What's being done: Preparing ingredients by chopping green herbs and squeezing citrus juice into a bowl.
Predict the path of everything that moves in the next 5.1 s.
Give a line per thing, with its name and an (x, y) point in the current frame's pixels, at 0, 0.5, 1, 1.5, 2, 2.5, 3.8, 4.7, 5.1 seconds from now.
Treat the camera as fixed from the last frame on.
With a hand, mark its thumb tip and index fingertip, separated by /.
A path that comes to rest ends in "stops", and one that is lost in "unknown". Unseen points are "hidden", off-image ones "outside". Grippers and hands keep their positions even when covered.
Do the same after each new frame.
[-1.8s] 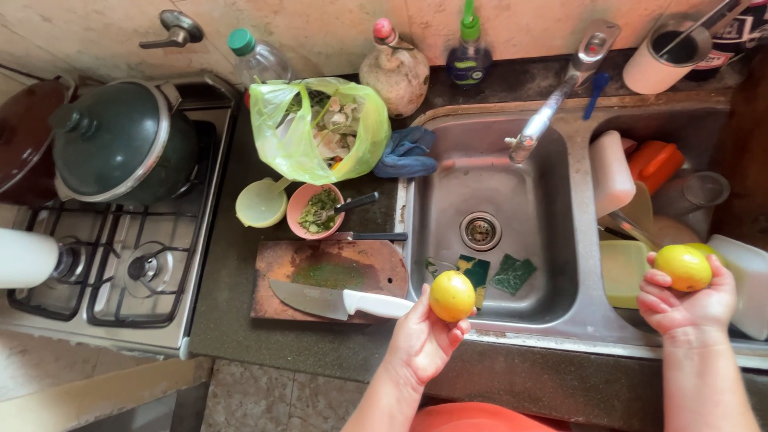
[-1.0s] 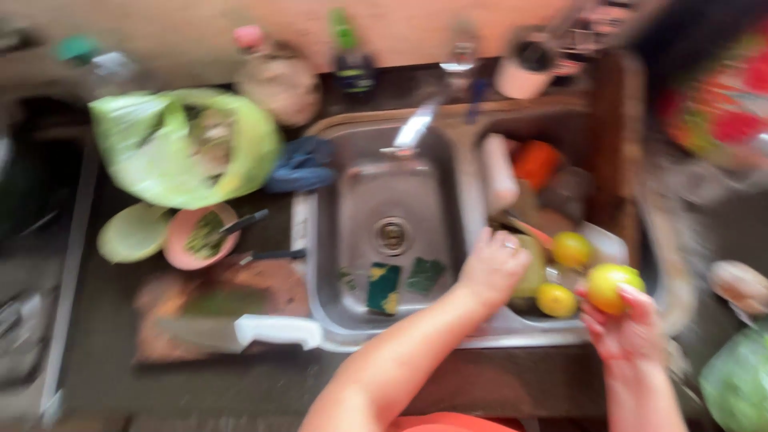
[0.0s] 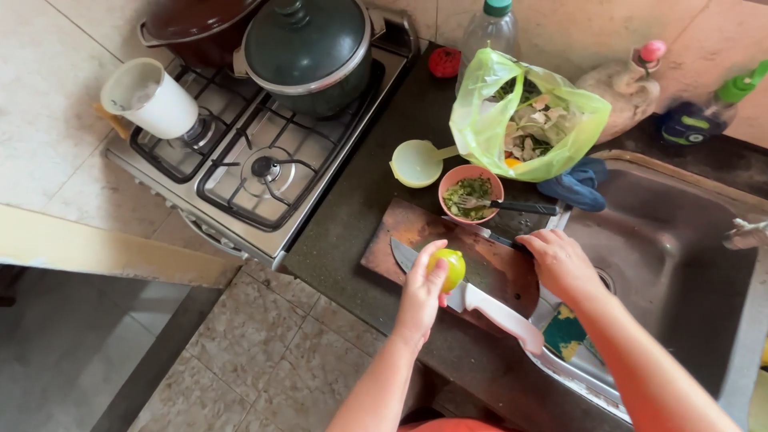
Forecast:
yellow-green lemon: (446, 269) (498, 267) (514, 271) (494, 259) (520, 272) (514, 271) (507, 268) stops
small black-handled knife: (492, 236) (571, 270) outside (677, 239) (710, 246) outside (512, 269) (511, 274) (509, 274)
left hand: (441, 258)/(440, 241) (505, 291)/(488, 246) (521, 296)/(506, 255) (505, 281)/(482, 245) (528, 298)/(511, 256) (519, 295)/(504, 255) (513, 288)/(492, 263) stops
right hand: (536, 256)/(523, 239) (592, 298)/(598, 291) outside (696, 272)/(686, 257) outside/(741, 258) outside (560, 334)/(537, 295) (547, 327)/(520, 287) (530, 335)/(518, 288)

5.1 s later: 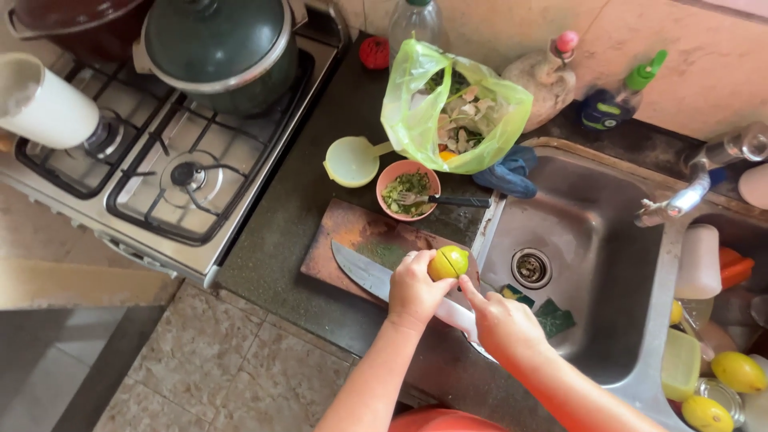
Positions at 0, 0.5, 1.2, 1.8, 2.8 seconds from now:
yellow-green lemon: (449, 263) (449, 264) (453, 266) (531, 293) (542, 306)
lemon half: hidden hidden hidden (559, 295) (472, 225)
small black-handled knife: (454, 268) (464, 289) (466, 204) (496, 217) (496, 217)
left hand: (454, 281)/(437, 257) (453, 285)/(434, 260) (464, 285)/(449, 244) (535, 319)/(530, 273) (560, 335)/(550, 274)
right hand: (478, 325)/(464, 280) (518, 357)/(485, 313) (475, 250)/(473, 219) (560, 290)/(539, 279) (559, 309)/(542, 296)

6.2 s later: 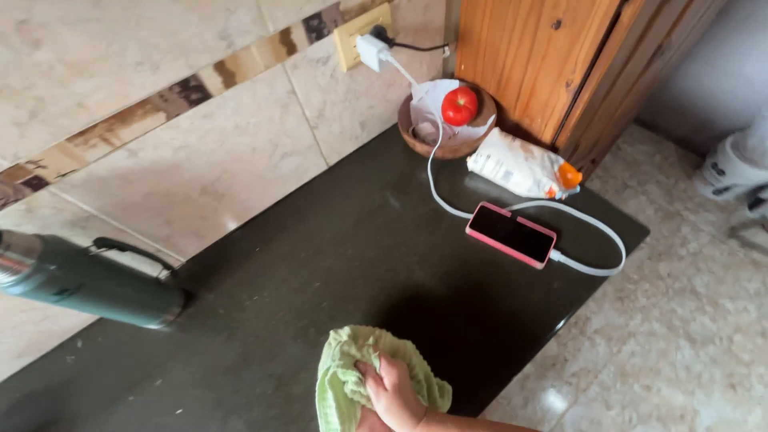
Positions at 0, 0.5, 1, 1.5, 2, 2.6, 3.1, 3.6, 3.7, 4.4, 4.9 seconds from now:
light green towel: (366, 374) (358, 381) (351, 387) (351, 387) (351, 387) (351, 387) (351, 387) (351, 387) (351, 387) (351, 387) hidden
wooden drawer: hidden hidden hidden (560, 370) (580, 401) (589, 407) outside outside outside hidden hidden
small pink plastic bowl: hidden hidden hidden hidden (491, 393) (491, 393) (491, 393) (489, 409) outside outside hidden
right hand: (361, 365)/(356, 360) (505, 404)/(504, 388) (556, 352)/(556, 345) (579, 368)/(579, 364) (642, 404)/(644, 411) (533, 340)/(534, 343) outside (497, 416)/(482, 400) outside outside outside

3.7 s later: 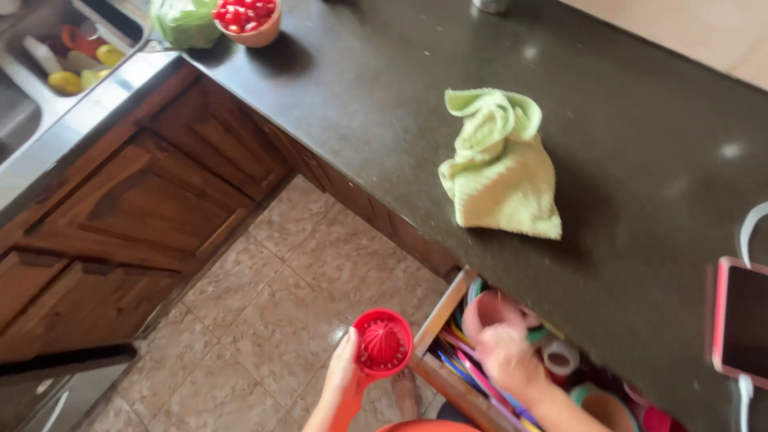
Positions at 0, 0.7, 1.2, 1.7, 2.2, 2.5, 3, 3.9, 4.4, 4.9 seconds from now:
red citrus juicer: (382, 343) (392, 256) (205, 321) (34, 313) outside outside outside outside outside outside
small pink plastic bowl: (491, 316) (415, 243) hidden hidden hidden hidden hidden hidden hidden hidden
left hand: (358, 328)/(370, 323) (377, 255)/(369, 238) (190, 331)/(173, 319) (14, 332)/outside outside outside outside outside outside outside
right hand: (485, 335)/(482, 312) (427, 275)/(411, 219) (300, 290)/(276, 277) (118, 228)/(128, 227) outside outside outside outside outside outside

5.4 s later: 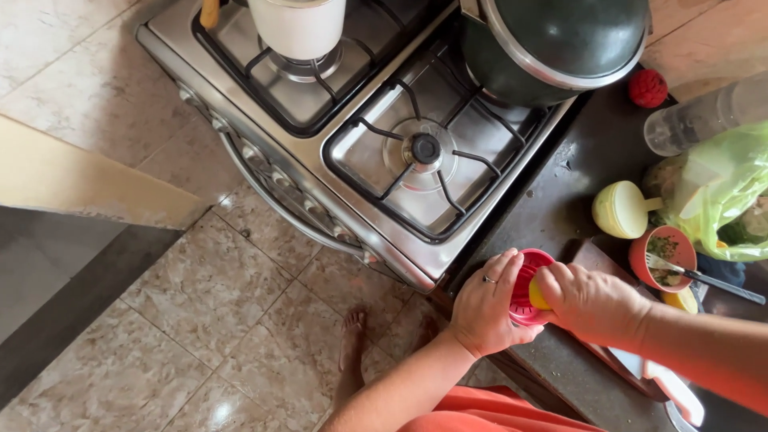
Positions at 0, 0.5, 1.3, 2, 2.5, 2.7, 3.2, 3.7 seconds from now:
right hand: (535, 310)/(546, 275) (528, 312)/(548, 274) (562, 301)/(545, 279) (534, 311)/(554, 280) (549, 303)/(542, 273) (541, 310)/(561, 283) (549, 308)/(551, 275) (553, 301)/(543, 276)

